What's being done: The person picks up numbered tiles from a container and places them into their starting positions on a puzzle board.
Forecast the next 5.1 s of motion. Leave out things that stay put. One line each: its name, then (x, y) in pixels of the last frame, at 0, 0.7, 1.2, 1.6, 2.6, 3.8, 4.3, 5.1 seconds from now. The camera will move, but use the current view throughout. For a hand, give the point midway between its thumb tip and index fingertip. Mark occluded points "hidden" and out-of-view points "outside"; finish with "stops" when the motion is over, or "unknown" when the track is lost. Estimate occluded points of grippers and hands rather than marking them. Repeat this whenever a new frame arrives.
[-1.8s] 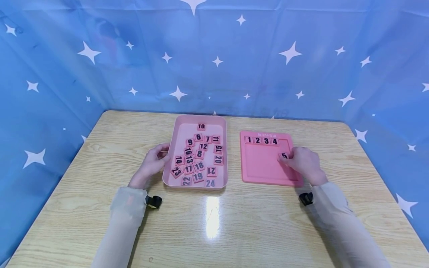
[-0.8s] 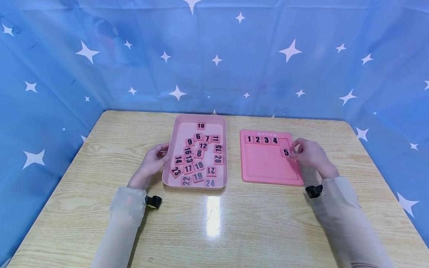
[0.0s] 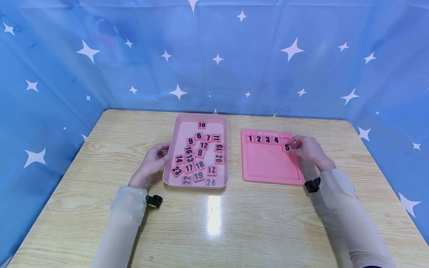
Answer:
pink number 6 tile: (199, 136) (199, 136) (199, 136) (199, 136) (199, 136) (199, 136) (200, 126) (238, 136)
right hand: (294, 149) (294, 145) (294, 144) (294, 142) (212, 126) (203, 135) (204, 127) (243, 135)

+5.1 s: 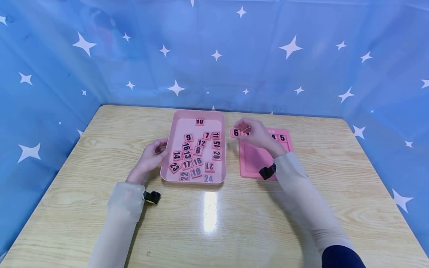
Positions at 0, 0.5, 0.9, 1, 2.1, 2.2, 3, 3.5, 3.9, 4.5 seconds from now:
pink number 6 tile: (236, 132) (249, 142) stops
pink number 7 tile: (207, 135) (207, 135) (207, 135) (207, 135) (207, 135) (207, 135) (207, 135) (207, 135) (207, 135) (216, 133)
right hand: (241, 132) (255, 142) (256, 145) (256, 145) (248, 134) (238, 131) (209, 132) (210, 134) (210, 134) (219, 132)

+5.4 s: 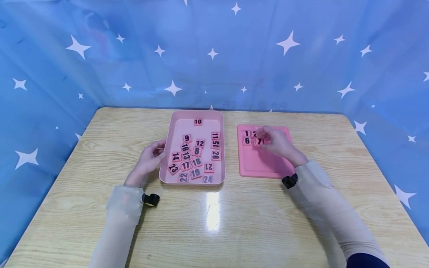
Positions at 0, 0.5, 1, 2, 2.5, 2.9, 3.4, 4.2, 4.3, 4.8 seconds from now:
pink number 8 tile: (196, 150) (196, 150) (196, 150) (196, 150) (196, 150) (196, 151) (197, 151) (202, 143) (207, 142) (247, 141)
right hand: (264, 141) (263, 143) (269, 148) (251, 135) (206, 149) (204, 151) (204, 152) (212, 144) (216, 143) (256, 143)

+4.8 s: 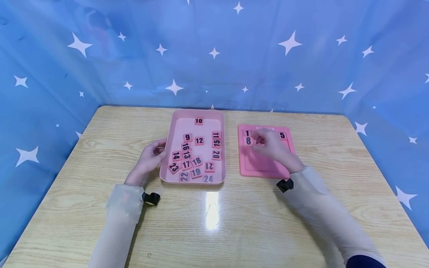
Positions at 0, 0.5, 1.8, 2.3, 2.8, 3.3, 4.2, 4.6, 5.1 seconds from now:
pink number 8 tile: (248, 141) (266, 146) (267, 144) stops
right hand: (257, 143) (275, 146) (277, 148) (275, 145) (266, 131) (225, 130) (194, 131) (196, 134) (195, 136)

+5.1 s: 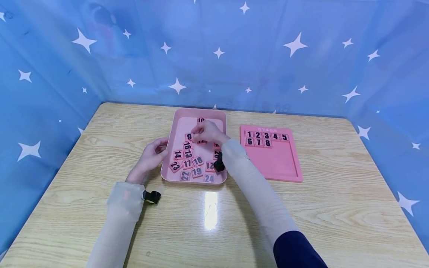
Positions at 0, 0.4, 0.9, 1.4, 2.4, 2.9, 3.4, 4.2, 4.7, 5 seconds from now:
pink number 9 tile: (189, 137) (191, 135) (193, 130) (198, 125) (268, 138) (278, 145) stops
right hand: (197, 136) (198, 136) (201, 131) (208, 127) (279, 140) (289, 148) (289, 148) (288, 148) (278, 135) (247, 126)

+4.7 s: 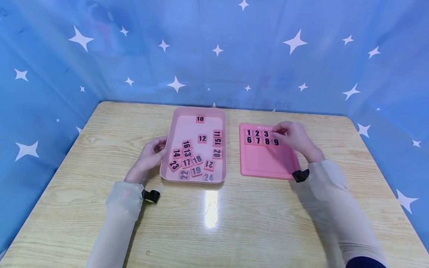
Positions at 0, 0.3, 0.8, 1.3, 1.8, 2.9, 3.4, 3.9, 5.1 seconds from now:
pink number 10 tile: (200, 119) (200, 119) (200, 119) (199, 119) (197, 119) (197, 120) (195, 117) (209, 116) (287, 141)
right hand: (277, 134) (246, 125) (209, 111) (206, 114) (204, 117) (204, 123) (200, 121) (216, 118) (297, 142)

